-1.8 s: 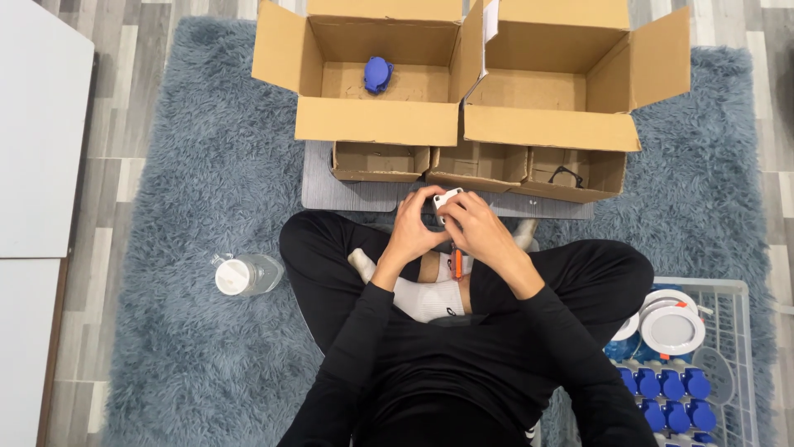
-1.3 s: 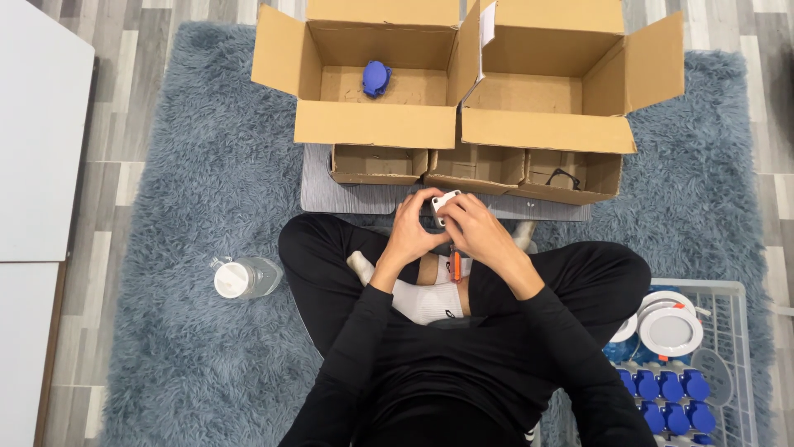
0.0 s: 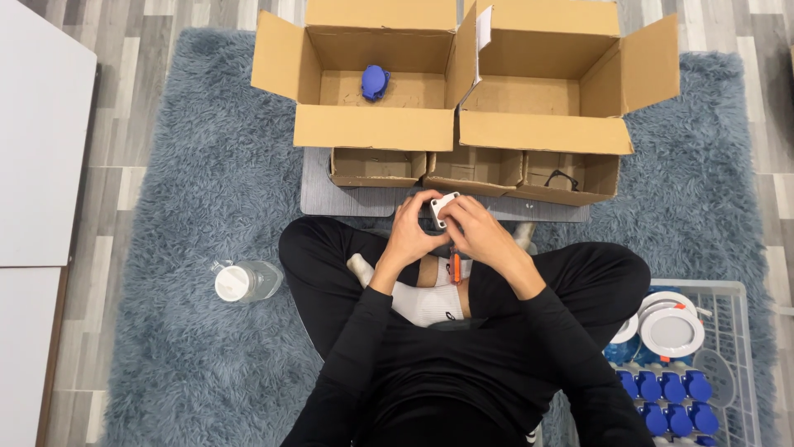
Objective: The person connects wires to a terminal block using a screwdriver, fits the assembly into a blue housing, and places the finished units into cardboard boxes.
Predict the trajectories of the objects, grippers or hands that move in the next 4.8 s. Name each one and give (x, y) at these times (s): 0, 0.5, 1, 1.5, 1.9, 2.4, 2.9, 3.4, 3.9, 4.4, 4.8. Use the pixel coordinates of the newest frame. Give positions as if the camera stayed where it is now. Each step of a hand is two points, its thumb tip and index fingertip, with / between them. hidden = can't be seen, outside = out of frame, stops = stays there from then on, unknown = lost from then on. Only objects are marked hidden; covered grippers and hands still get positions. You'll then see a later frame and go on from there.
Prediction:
white socket terminal block: (440, 210) (449, 208) (448, 205) (446, 208) (446, 211) (444, 212) (445, 212) (445, 211) (438, 231) (444, 234) (449, 238)
left hand: (449, 238)/(440, 196) (451, 233)/(440, 193) (453, 230)/(444, 188) (450, 234)/(442, 191) (450, 236)/(442, 195) (450, 237)/(441, 195) (450, 236)/(441, 194) (451, 235)/(441, 194) (440, 238)/(439, 205) (449, 259)/(434, 222) (450, 260)/(440, 215)
right hand: (449, 218)/(444, 219) (471, 201)/(466, 197) (464, 191)/(458, 190) (462, 195)/(456, 195) (463, 200)/(455, 198) (463, 199)/(455, 198) (464, 199)/(457, 197) (465, 199)/(457, 198) (477, 210)/(471, 207) (473, 225)/(465, 208) (454, 246)/(457, 216)

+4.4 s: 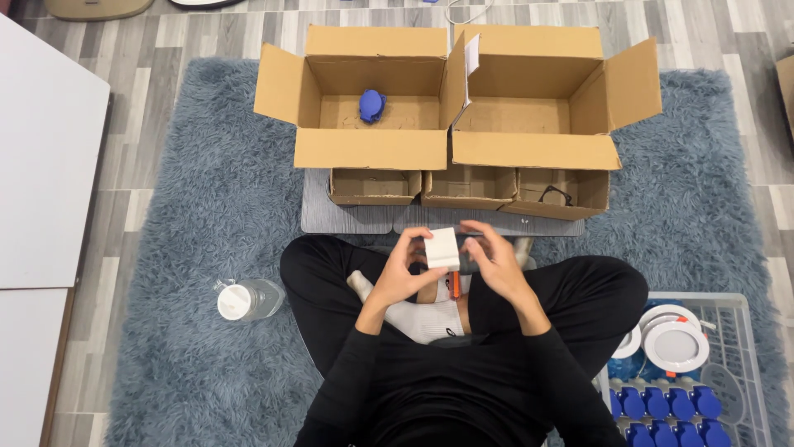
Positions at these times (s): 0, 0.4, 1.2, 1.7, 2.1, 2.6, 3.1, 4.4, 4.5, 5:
left hand: (447, 273)/(432, 237) (448, 273)/(438, 230) (440, 260)/(438, 226) (444, 262)/(439, 223) (436, 249)/(441, 229) (441, 252)/(435, 220) (445, 259)/(440, 223) (434, 248)/(440, 224) (434, 248)/(441, 229) (442, 257)/(439, 220)
right hand: (469, 240)/(462, 224) (451, 260)/(453, 231) (456, 257)/(456, 224) (454, 257)/(458, 219) (450, 265)/(453, 225) (454, 257)/(457, 221) (455, 256)/(458, 217) (449, 266)/(450, 232) (447, 270)/(447, 235) (455, 265)/(455, 228)

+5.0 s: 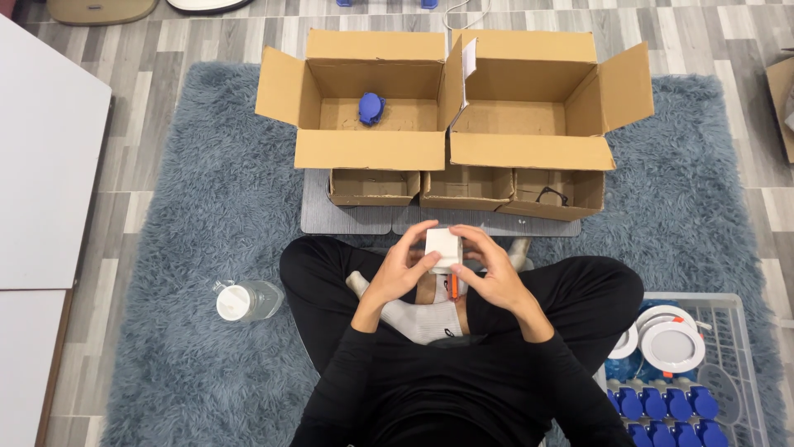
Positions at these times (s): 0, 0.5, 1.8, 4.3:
white socket terminal block: (443, 248) (442, 246) (492, 107) (477, 106)
left hand: (440, 259)/(437, 223) (435, 253)/(435, 222) stops
right hand: (453, 266)/(453, 230) (451, 263)/(450, 230) (487, 113)/(501, 85) (732, 432)/(783, 429)

